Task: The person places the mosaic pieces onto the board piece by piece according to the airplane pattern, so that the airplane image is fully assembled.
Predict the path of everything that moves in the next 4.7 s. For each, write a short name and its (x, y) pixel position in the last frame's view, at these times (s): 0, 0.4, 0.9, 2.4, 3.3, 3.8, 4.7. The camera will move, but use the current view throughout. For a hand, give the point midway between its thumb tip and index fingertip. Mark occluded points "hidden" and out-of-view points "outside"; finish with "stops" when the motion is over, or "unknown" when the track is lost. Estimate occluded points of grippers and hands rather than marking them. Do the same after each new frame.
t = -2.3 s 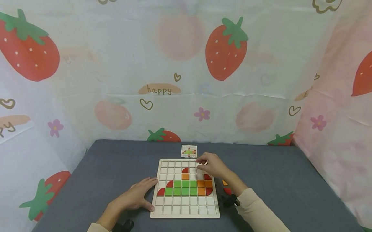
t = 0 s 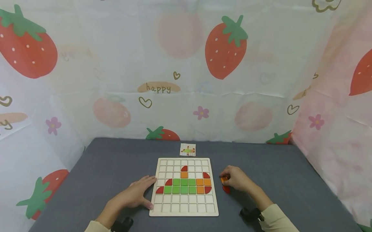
orange square mosaic tile: (224, 180) (224, 180) (223, 179) (198, 189) (184, 196) stops
right hand: (217, 176) (216, 175) (217, 174) (193, 184) (180, 192) (179, 193) (187, 187)

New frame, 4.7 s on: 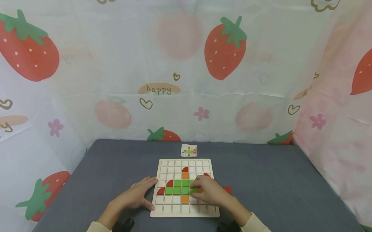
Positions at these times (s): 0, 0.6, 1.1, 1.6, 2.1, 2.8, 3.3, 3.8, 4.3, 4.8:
red quarter-circle mosaic tile: (228, 190) (228, 190) (228, 190) (226, 188) (227, 188) (227, 188) (225, 190) (219, 193) (206, 197) (195, 202)
right hand: (188, 188) (206, 181) (217, 183) (220, 183) (220, 184) (221, 186) (218, 187) (212, 189) (201, 193) (191, 197)

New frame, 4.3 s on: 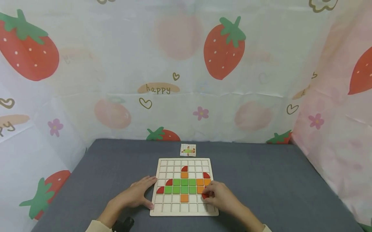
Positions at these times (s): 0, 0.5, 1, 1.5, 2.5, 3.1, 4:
red quarter-circle mosaic tile: (205, 196) (194, 200) (183, 204) (183, 206) stops
right hand: (200, 192) (190, 196) (181, 200) stops

